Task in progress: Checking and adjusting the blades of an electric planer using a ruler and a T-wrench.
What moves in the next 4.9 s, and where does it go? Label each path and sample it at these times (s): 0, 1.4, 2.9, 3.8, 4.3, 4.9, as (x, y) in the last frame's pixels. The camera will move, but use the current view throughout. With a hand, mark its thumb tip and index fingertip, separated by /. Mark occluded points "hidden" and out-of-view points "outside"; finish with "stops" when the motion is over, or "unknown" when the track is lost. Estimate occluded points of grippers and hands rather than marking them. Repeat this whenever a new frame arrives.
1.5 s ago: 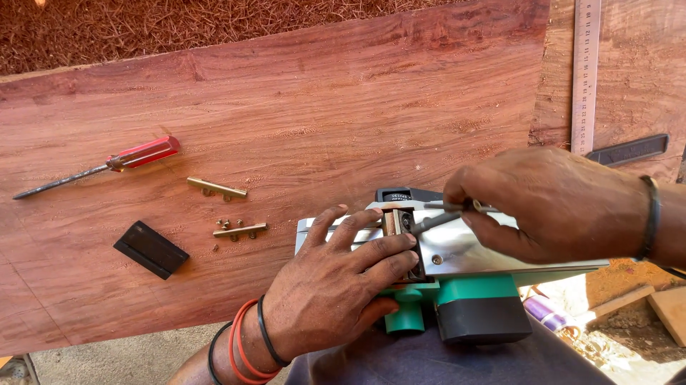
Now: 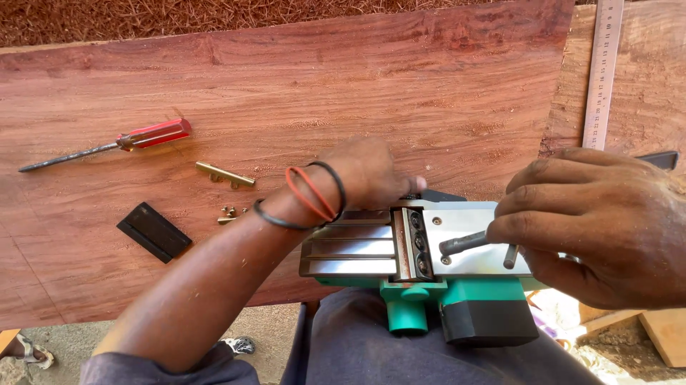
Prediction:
metal T-handle socket wrench: (485, 238) (446, 254) (443, 254) (434, 206) (452, 163) (488, 106)
left hand: (421, 185)/(373, 188) (413, 191)/(377, 198) (413, 192)/(374, 199) (414, 193)/(373, 197) (411, 188)/(374, 199) (411, 325)/(402, 301)
right hand: (521, 243)/(495, 234) (488, 268)/(454, 249) (478, 263)/(455, 236) (476, 211)/(446, 200) (479, 181)/(467, 168) (589, 97)/(654, 67)

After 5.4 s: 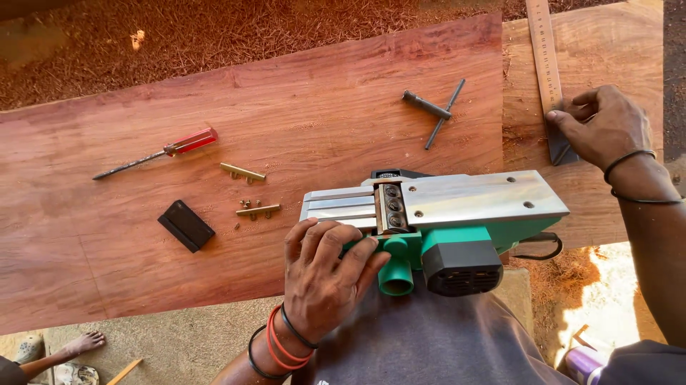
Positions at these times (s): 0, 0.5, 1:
left hand: (385, 257)/(372, 241) (388, 258)/(370, 242) (395, 261)/(385, 232)
right hand: (553, 117)/(584, 111) (543, 104)/(571, 96) (542, 112)/(571, 95)

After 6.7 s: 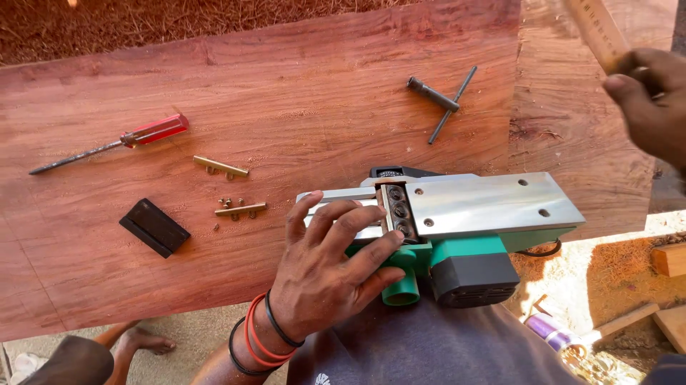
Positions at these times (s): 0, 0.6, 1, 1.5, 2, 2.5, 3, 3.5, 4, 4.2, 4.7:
green and black electric planer: (437, 232) (437, 241) (435, 245) (428, 239) (428, 232) (431, 236) (424, 247) (417, 243) stops
metal T-handle socket wrench: (443, 101) (446, 108) (464, 114) (456, 144) (438, 138) stops
steel try-square ruler with dark handle: (598, 30) (575, 79) (575, 79) (575, 79) (557, 57) (568, 41) (438, 189) (425, 209) stops
left hand: (400, 274)/(396, 238) (395, 274)/(401, 247) (392, 277)/(406, 251) (388, 273)/(394, 243) (388, 264)/(399, 238) (390, 269)/(390, 236) (385, 269)/(377, 240) stops
right hand: (603, 79)/(604, 88) (459, 125)/(442, 114) (472, 116)/(473, 100) (465, 132)/(469, 121) (548, 109)/(584, 101) (579, 125)/(582, 102) (505, 210)/(501, 181) (500, 215)/(494, 187) (502, 210)/(494, 185) (499, 211)/(490, 189) (499, 213)/(490, 193)

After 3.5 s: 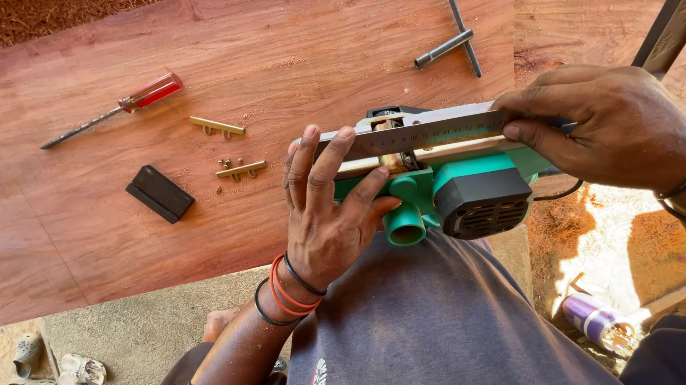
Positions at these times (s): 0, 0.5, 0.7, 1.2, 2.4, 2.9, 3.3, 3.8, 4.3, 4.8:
right hand: (514, 134)/(504, 107) (515, 128)/(504, 105) (512, 129)/(501, 108) (512, 129)/(500, 110) (512, 123)/(500, 106) stops

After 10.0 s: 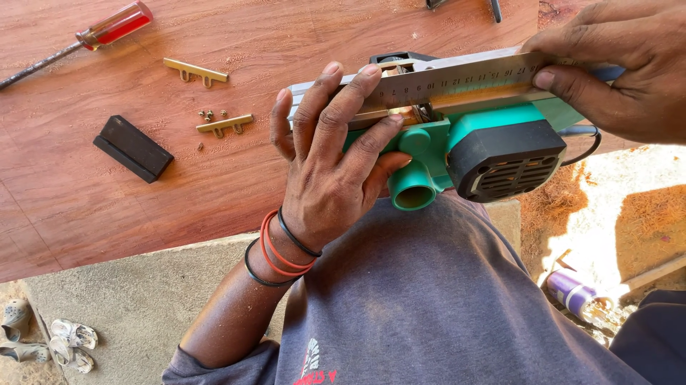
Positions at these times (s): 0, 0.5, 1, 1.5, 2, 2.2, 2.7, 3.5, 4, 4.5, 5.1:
left hand: (407, 156)/(396, 119) (404, 154)/(393, 120) (394, 155)/(395, 118) (392, 156)/(398, 117) (392, 157)/(398, 118) (391, 157)/(397, 115) (393, 156)/(399, 113) (406, 156)/(404, 116) stops

